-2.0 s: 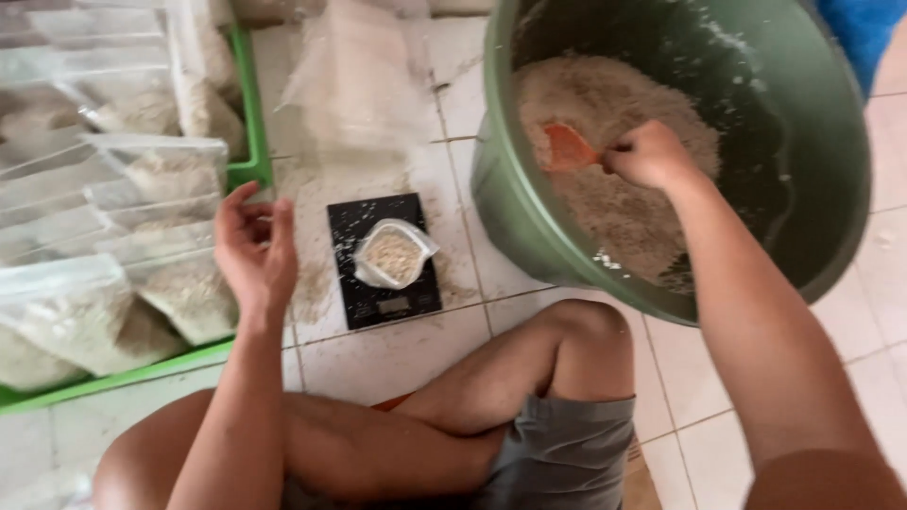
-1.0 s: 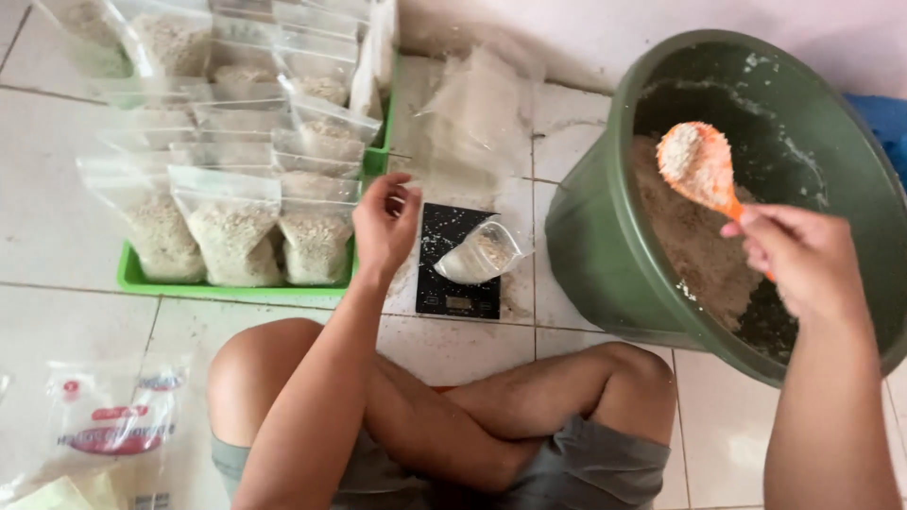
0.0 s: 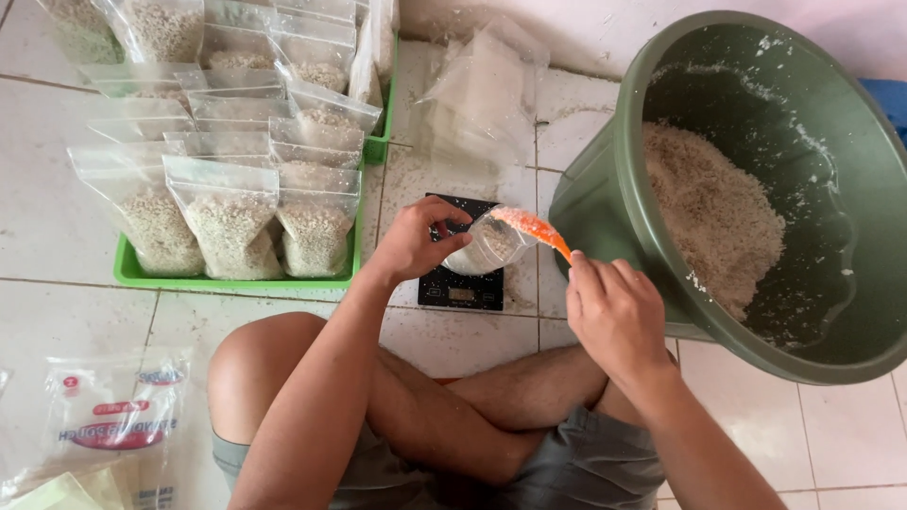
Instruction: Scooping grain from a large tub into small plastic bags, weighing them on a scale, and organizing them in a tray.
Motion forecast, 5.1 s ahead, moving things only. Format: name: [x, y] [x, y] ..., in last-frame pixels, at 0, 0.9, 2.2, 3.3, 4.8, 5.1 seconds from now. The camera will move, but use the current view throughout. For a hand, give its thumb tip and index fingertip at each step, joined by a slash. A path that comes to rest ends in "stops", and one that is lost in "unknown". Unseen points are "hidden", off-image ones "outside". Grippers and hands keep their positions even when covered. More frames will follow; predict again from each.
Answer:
orange plastic spoon: [541, 232] [700, 189] [691, 195] [688, 208] [569, 226] [559, 227]
left hand: [467, 240]/[468, 222] [432, 193]/[424, 180] [430, 197]/[420, 183] [433, 197]/[424, 185] [453, 202]/[439, 188] [452, 202]/[440, 188]
right hand: [575, 267]/[573, 254] [728, 213]/[725, 208] [722, 217]/[717, 213] [719, 228]/[712, 225] [607, 261]/[602, 247] [593, 266]/[586, 252]

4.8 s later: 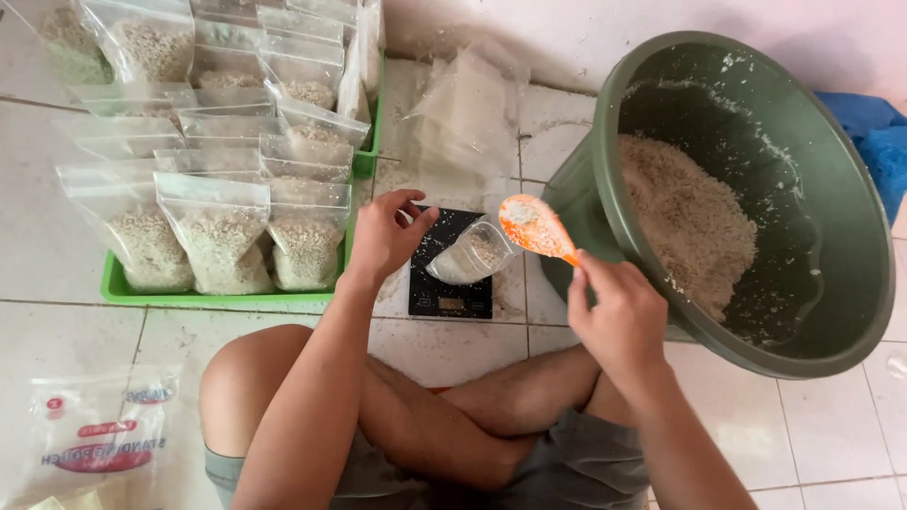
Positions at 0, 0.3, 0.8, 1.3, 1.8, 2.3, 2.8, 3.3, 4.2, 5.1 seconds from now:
orange plastic spoon: [547, 235] [538, 236] [751, 215] [663, 291] stops
left hand: [435, 214]/[422, 201] [434, 215]/[422, 201] [427, 218]/[425, 197] [444, 250]/[451, 231] [450, 243]/[458, 242] [440, 246]/[448, 249] [430, 243]/[436, 247] [429, 246]/[430, 254] [422, 240]/[420, 253] [457, 281]/[469, 212]
right hand: [583, 268]/[578, 255] [570, 272]/[563, 259] [778, 264]/[783, 249] [583, 258]/[582, 247] [507, 252]/[509, 253] [503, 260]/[507, 262] [502, 253]/[504, 255] [503, 254]/[504, 255] [505, 252]/[504, 256] [495, 252]/[496, 253]

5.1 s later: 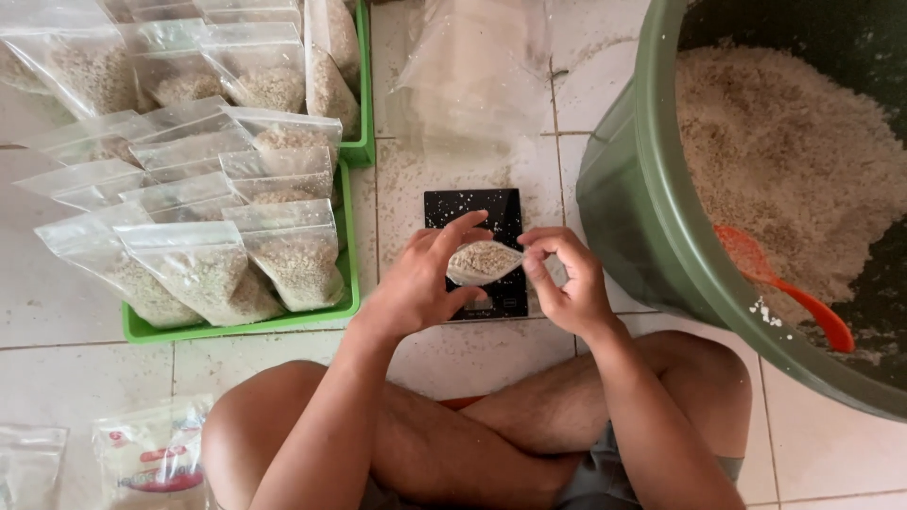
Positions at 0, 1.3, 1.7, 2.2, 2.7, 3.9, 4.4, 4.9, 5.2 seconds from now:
left hand: [477, 299]/[480, 214] [477, 278]/[495, 226] [471, 293]/[480, 213] [450, 266]/[456, 212] [452, 261]/[455, 219] [471, 261]/[465, 229] [470, 261]/[464, 205] [481, 268]/[483, 223] [480, 264]/[469, 220]
right hand: [522, 257]/[525, 257] [494, 271]/[498, 268] [500, 269]/[504, 266] [512, 260]/[518, 257] stops

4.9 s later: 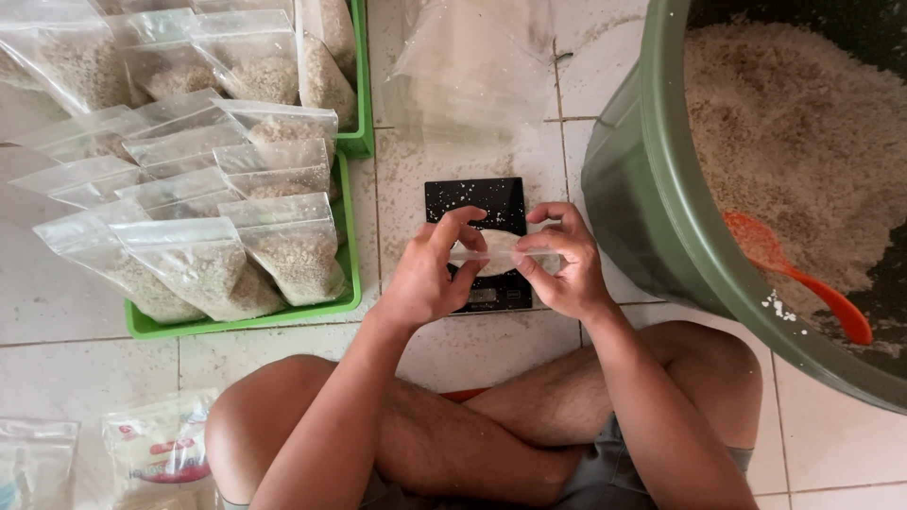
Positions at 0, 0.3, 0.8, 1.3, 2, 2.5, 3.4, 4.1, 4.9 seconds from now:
left hand: [481, 261]/[483, 215] [480, 256]/[468, 211] [463, 264]/[465, 220] [464, 265]/[468, 220] [481, 274]/[489, 230] stops
right hand: [510, 255]/[515, 251] [510, 256]/[517, 252] [510, 255]/[516, 251] [509, 258]/[516, 252] [494, 269]/[499, 259] [490, 268]/[497, 258] [508, 264]/[516, 256] [543, 250]/[552, 249] [517, 260]/[526, 259]

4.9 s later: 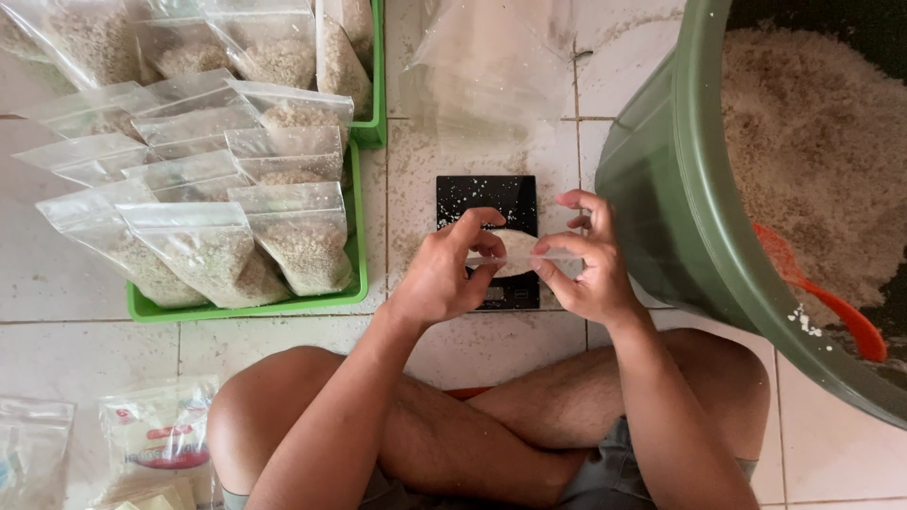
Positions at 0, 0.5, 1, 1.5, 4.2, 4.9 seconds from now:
clear zip bag of grain: [513, 254] [509, 255] [511, 252] [509, 247] outside outside
left hand: [490, 265]/[502, 222] [494, 268]/[506, 225] [488, 267]/[501, 221] [481, 261]/[488, 198] outside [495, 145]/[484, 122]
right hand: [529, 258]/[538, 257] [519, 264]/[531, 261] [520, 259]/[531, 248] [545, 249]/[555, 245] [566, 285]/[567, 267] [522, 290]/[543, 244]

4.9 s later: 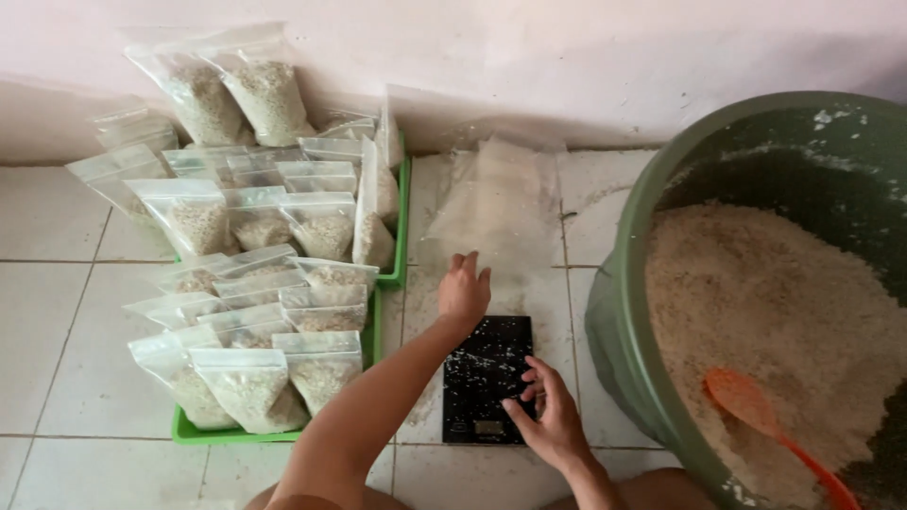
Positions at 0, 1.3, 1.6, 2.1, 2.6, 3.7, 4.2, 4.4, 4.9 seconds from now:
empty clear zip bag: hidden [487, 371] [505, 444] [519, 452] [513, 461] [484, 466] [471, 477] [459, 473] [597, 489]
left hand: [486, 274]/[477, 255] [433, 370]/[434, 377] [458, 430]/[459, 434] [517, 486]/[466, 423] [525, 484]/[486, 425] [520, 479]/[459, 439] [517, 503]/[451, 446] [501, 505]/[429, 444] outside/[577, 420]
right hand: [509, 405]/[528, 361] [535, 435]/[569, 380] [552, 463]/[547, 447] [563, 477]/[566, 443] [534, 499]/[536, 440] [514, 458]/[509, 412] [481, 455]/[478, 419] [563, 504]/[557, 421] [827, 432]/[832, 384]

